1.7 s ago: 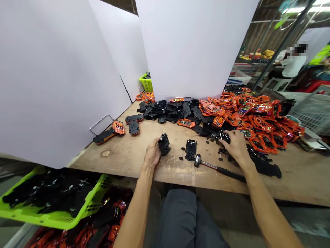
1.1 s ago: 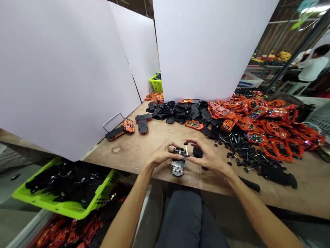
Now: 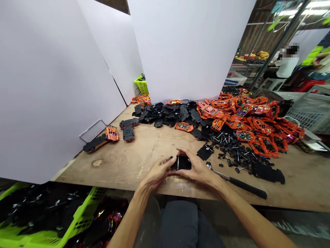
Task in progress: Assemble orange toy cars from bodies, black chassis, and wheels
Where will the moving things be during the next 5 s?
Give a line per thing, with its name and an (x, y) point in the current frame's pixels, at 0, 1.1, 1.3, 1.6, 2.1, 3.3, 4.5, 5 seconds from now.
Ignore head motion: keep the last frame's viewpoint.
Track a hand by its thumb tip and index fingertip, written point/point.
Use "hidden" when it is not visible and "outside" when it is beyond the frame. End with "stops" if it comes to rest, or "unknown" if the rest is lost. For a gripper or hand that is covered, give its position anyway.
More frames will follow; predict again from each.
black car chassis: (181, 163) (164, 165) (174, 171) (166, 173) (171, 171) (173, 164) (177, 173) (169, 166)
orange car body: (184, 127) (187, 135) (181, 148) (171, 146) (176, 164) (173, 168) (176, 174) (174, 168)
axle with wheels: (178, 163) (158, 164) (167, 168) (159, 172) hidden hidden hidden hidden
left hand: (177, 158)/(181, 159) (162, 162)/(158, 165) (170, 164)/(165, 169) (162, 169)/(159, 170) (160, 157)/(169, 162) (168, 168)/(167, 165) (183, 177)/(180, 172) unknown
right hand: (175, 173)/(175, 150) (186, 137)/(187, 135) (170, 144)/(164, 143) (173, 157)/(173, 143) (177, 174)/(174, 158) (179, 168)/(179, 162) (183, 172)/(184, 164) (177, 174)/(178, 169)

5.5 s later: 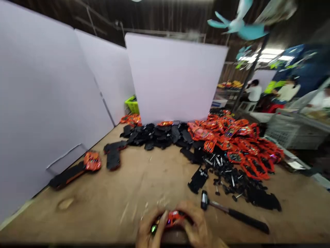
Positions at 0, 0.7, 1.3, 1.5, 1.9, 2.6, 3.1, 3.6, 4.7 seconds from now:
black-handled mallet: (233, 213) (233, 214) (214, 236) (221, 231) (220, 217) (225, 207) stops
black car chassis: (166, 225) outside outside outside outside (179, 232) (180, 229) (134, 198) (102, 160)
orange car body: (170, 220) outside outside outside outside (180, 229) (182, 223) (131, 195) hidden
left hand: (169, 216)/(169, 216) outside outside outside outside (189, 239)/(183, 218) (187, 230)/(185, 216) (139, 203)/(137, 196) (137, 130)/(133, 128)
right hand: (178, 218)/(173, 213) (222, 209)/(221, 200) (213, 237)/(189, 232) (218, 231)/(194, 224) (214, 225)/(194, 215) (192, 234)/(190, 222) (195, 222)/(190, 216) (193, 216)/(190, 200) (145, 134)/(145, 129)

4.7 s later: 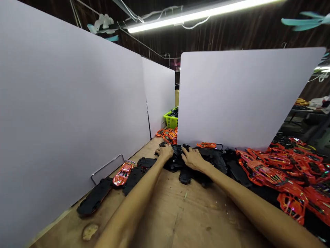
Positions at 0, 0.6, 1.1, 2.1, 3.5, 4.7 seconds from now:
heap of black chassis: (188, 162) (207, 196) (224, 208) (226, 207) stops
orange car body: (206, 145) (206, 145) (206, 145) (206, 145) (206, 145) (209, 159)
left hand: (172, 147)/(168, 144) (193, 207)/(183, 191) (207, 215)/(195, 194) outside outside outside
right hand: (182, 155)/(182, 149) (212, 210)/(204, 188) (266, 233)/(252, 205) outside unknown

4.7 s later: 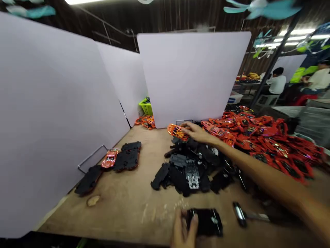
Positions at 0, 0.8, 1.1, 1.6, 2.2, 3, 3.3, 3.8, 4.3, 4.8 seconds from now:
black-handled mallet: (268, 218) (268, 218) (268, 218) (268, 218) (268, 218) (268, 218) (268, 218) (268, 218) (268, 218) (280, 210)
black car chassis: (204, 222) (199, 241) (200, 247) (195, 247) (209, 221) (232, 222) (233, 225) (229, 230) (233, 235) outside
orange car body: (178, 132) (227, 212) (205, 230) (195, 235) (212, 230) (234, 230) (232, 233) (234, 238) (231, 227) outside
left hand: (197, 215)/(187, 208) (194, 236)/(183, 234) (190, 227)/(188, 227) (192, 229)/(184, 234) (205, 239)/(202, 225) (230, 236)/(225, 230) (231, 239)/(227, 233) (245, 245)/(229, 228) (228, 231)/(230, 229) outside
right hand: (183, 131)/(179, 130) (230, 224)/(226, 203) outside/(203, 218) outside/(192, 224) (224, 233)/(219, 220) (231, 238)/(228, 222) (237, 240)/(235, 226) (248, 240)/(235, 230) (236, 235)/(235, 226) (278, 216)/(274, 211)

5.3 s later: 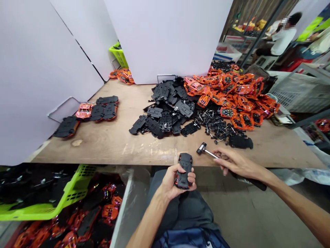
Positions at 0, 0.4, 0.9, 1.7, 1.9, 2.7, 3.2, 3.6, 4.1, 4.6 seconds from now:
black-handled mallet: (230, 166) (219, 161) (213, 157) (218, 152) stops
black car chassis: (184, 171) (183, 171) (183, 172) (183, 164) (186, 162) (96, 130) (80, 121) (81, 124) stops
orange car body: (176, 178) (176, 179) (175, 179) (183, 159) (186, 158) (125, 136) (87, 122) (87, 127) stops
black car chassis: hidden hidden hidden hidden hidden hidden hidden hidden (159, 107) (178, 149)
orange car body: (204, 100) (204, 100) (204, 100) (204, 100) (204, 100) (204, 100) (203, 102) (212, 101) (213, 104) (213, 104)
left hand: (184, 172)/(191, 169) (182, 172)/(190, 168) (182, 170)/(189, 168) (188, 165)/(185, 153) (188, 163)/(189, 153) (98, 125)/(98, 131) (96, 117)/(82, 111) (157, 121)/(154, 117) (168, 107)/(162, 106) (179, 143)/(173, 142)
right hand: (215, 160)/(210, 158) (212, 164)/(195, 153) (205, 158)/(192, 151) (193, 166)/(195, 159) (195, 160)/(196, 153) (202, 157)/(200, 151) (202, 103)/(206, 100) (221, 106)/(217, 107) (206, 119)/(204, 121) (209, 134)/(210, 135)

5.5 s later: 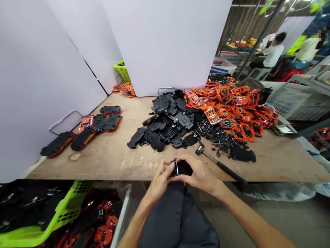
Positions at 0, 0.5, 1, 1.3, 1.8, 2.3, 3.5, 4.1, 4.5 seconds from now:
black car chassis: (180, 167) (183, 166) (179, 167) (178, 167) (174, 172) (176, 169) (183, 166) (188, 167) hidden
orange car body: (212, 115) (211, 112) (198, 134) (188, 152) (177, 167) (179, 166) (183, 170) (186, 171) hidden
left hand: (176, 163)/(172, 166) (178, 161)/(171, 164) (175, 161)/(168, 164) (167, 155)/(171, 161) (175, 161)/(168, 164) (174, 158)/(168, 164) (183, 173)/(183, 169) (187, 174)/(186, 172) unknown
right hand: (178, 178)/(179, 163) (207, 117)/(216, 112) unknown

